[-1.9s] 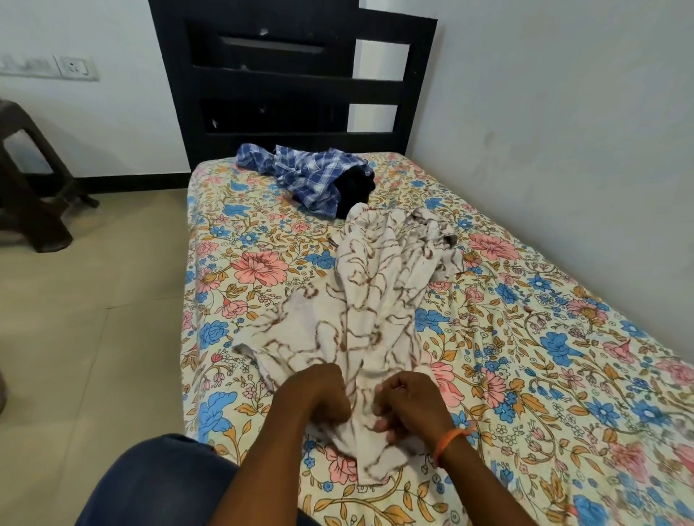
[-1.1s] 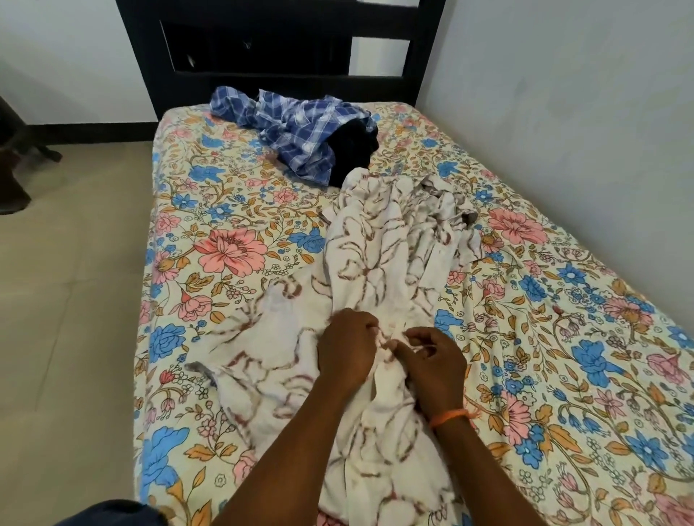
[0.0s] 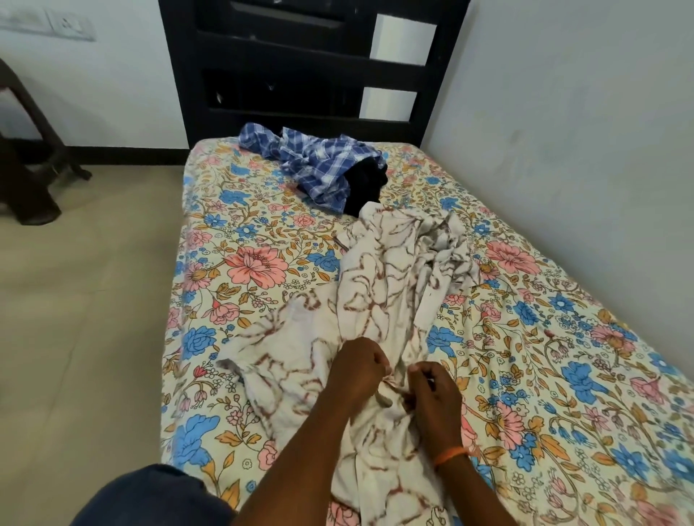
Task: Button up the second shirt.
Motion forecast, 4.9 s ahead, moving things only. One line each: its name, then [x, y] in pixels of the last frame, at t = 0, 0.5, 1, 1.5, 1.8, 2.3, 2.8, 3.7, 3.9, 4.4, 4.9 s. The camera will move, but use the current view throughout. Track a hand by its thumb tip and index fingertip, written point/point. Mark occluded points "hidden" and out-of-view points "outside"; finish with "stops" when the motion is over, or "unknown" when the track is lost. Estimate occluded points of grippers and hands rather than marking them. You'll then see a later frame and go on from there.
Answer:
white shirt with brown pattern: [369, 325] [368, 337] stops
left hand: [388, 367]/[388, 370] [381, 384]/[388, 394] [398, 379]/[398, 386] [395, 376]/[401, 385] [383, 373]/[388, 378] [396, 378]/[400, 380] [394, 375]/[399, 377] [394, 375]/[398, 382] [390, 373]/[396, 386] [391, 372]/[396, 384] [397, 376]/[405, 386]
right hand: [416, 370]/[411, 379] [390, 377]/[405, 398] [403, 384]/[401, 388] [402, 389]/[401, 387] [416, 378]/[417, 394] [402, 385]/[401, 392] [406, 387]/[403, 381] [396, 389]/[400, 386] [394, 387]/[400, 384] [400, 385]/[401, 385] [405, 382]/[407, 393]

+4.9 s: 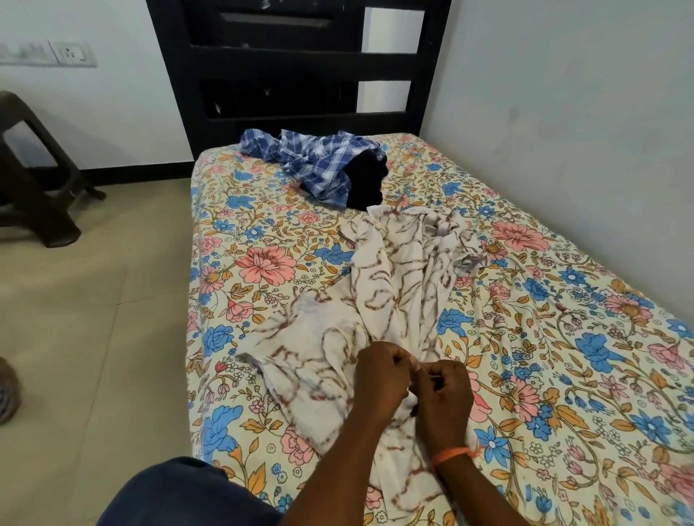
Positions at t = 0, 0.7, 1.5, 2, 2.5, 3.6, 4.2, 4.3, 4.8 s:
white shirt with brown pattern: [377, 325] [379, 325] [398, 329] [414, 334] [419, 336] [377, 332] stops
left hand: [408, 357]/[416, 366] [402, 357]/[402, 361] [379, 328]/[382, 322] [407, 314]/[400, 319] [402, 317]/[405, 322] [403, 362]/[412, 369] [400, 368]/[408, 380] [409, 364]/[410, 382] [399, 356]/[412, 376]
right hand: [417, 364]/[419, 373] [430, 326]/[436, 338] [440, 325]/[437, 330] [437, 325]/[438, 328] [438, 328]/[437, 332] [418, 371]/[414, 367] [415, 375]/[416, 370] [414, 374]/[415, 368] [411, 365]/[414, 367]

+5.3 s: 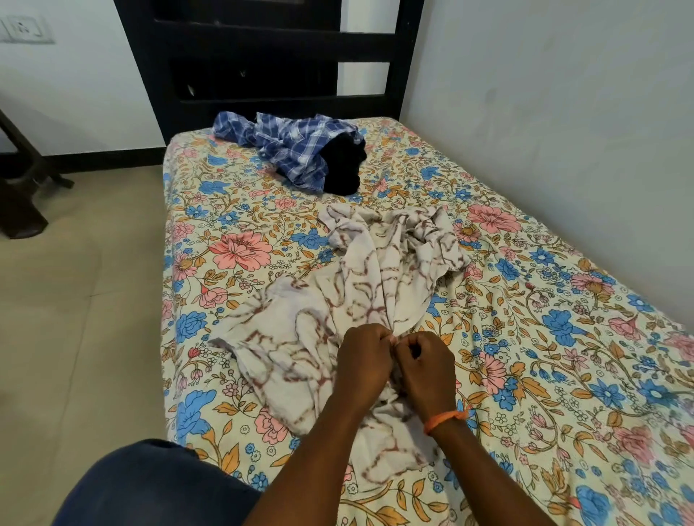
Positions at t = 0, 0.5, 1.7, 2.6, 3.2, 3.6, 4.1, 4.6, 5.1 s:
white shirt with brown pattern: [354, 312] [353, 311] [338, 320] [381, 316] [385, 316] [343, 311] [335, 313] stops
left hand: [386, 335]/[388, 354] [391, 334]/[394, 347] [407, 290]/[382, 294] [367, 306]/[368, 304] [375, 306]/[377, 316] [401, 318]/[403, 324] [394, 323]/[396, 334] [390, 324]/[392, 329] [380, 324]/[391, 327]
right hand: [399, 340]/[400, 355] [402, 342]/[402, 352] [419, 314]/[419, 310] [411, 315]/[413, 316] [414, 321]/[416, 328] [412, 327]/[407, 331] [402, 333]/[404, 350] [401, 341]/[398, 339] [396, 335]/[396, 339]

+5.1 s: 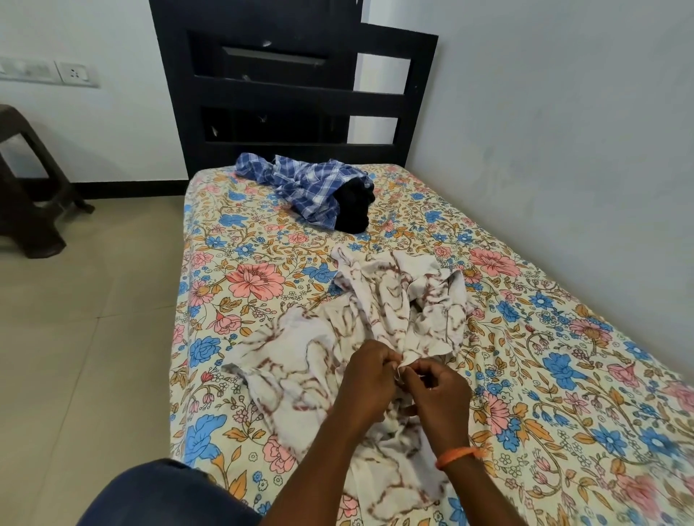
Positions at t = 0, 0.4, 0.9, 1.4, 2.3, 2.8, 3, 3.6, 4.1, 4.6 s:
white shirt with brown pattern: [347, 343] [347, 340] [347, 340] [348, 343] [355, 343] [361, 333] [351, 350] [376, 361] [387, 368] [383, 360]
left hand: [389, 358]/[399, 360] [405, 359]/[408, 366] [393, 356]/[397, 376] [388, 356]/[393, 375] [391, 363]/[394, 381] [410, 345]/[384, 366] [408, 338]/[391, 324] [352, 342]/[362, 332] [404, 324]/[383, 311] [412, 261]/[418, 280]
right hand: [403, 369]/[404, 372] [405, 367]/[407, 369] [400, 369]/[402, 368] [399, 369]/[400, 370] [407, 367]/[403, 371] [436, 351]/[438, 364] [432, 354]/[432, 366] [416, 349]/[417, 365] stops

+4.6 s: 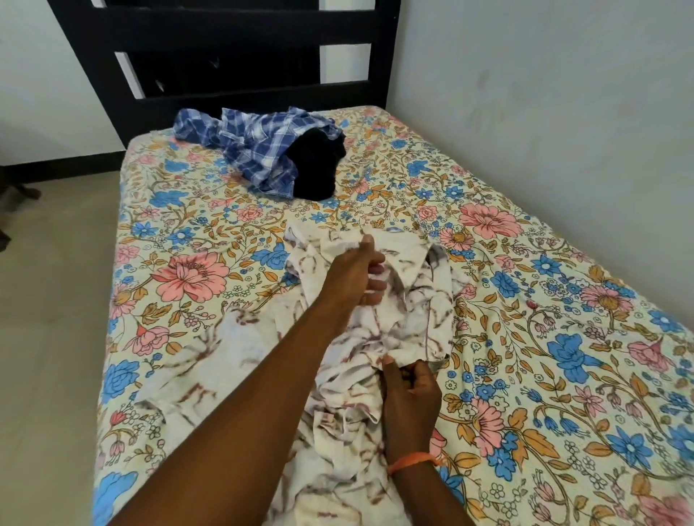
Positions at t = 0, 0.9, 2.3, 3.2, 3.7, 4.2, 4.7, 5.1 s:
white shirt with brown pattern: [342, 374] [312, 362] [271, 391] [275, 389] [276, 385] [279, 389] stops
left hand: [372, 241]/[385, 264] [370, 346]/[370, 353] [347, 384]/[356, 398] [352, 388]/[359, 412] [347, 385]/[357, 405] [348, 389]/[359, 408] [348, 379]/[354, 400] [351, 378]/[358, 395]
right hand: [387, 356]/[391, 378] [392, 360]/[394, 380] [368, 409]/[347, 416] [367, 400]/[364, 405] [359, 398]/[360, 404] [363, 398]/[363, 408] [364, 402]/[361, 401] [368, 393]/[358, 395]

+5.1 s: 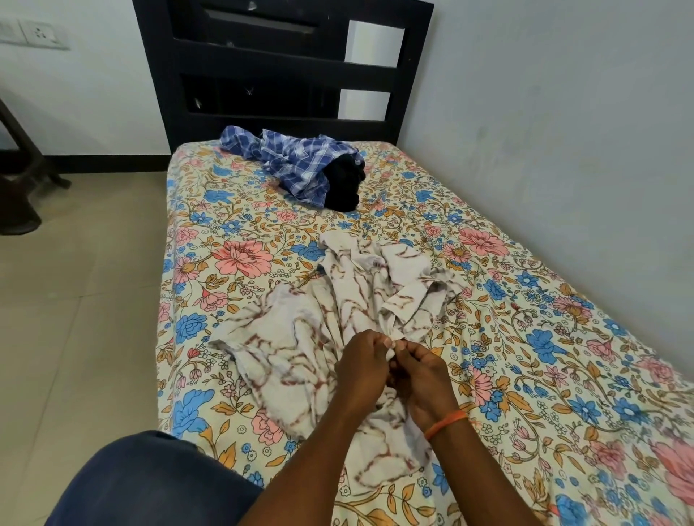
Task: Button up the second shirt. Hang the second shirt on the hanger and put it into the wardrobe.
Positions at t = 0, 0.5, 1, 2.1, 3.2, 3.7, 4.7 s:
white shirt with brown pattern: [334, 334] [334, 335] [338, 337] [316, 272] hidden hidden hidden
left hand: [383, 333]/[388, 345] [384, 337]/[390, 348] [387, 357]/[384, 357] [306, 263]/[315, 263] unknown
right hand: [395, 346]/[387, 348] [395, 349]/[392, 350] [419, 350]/[418, 357] [395, 303]/[406, 298] unknown

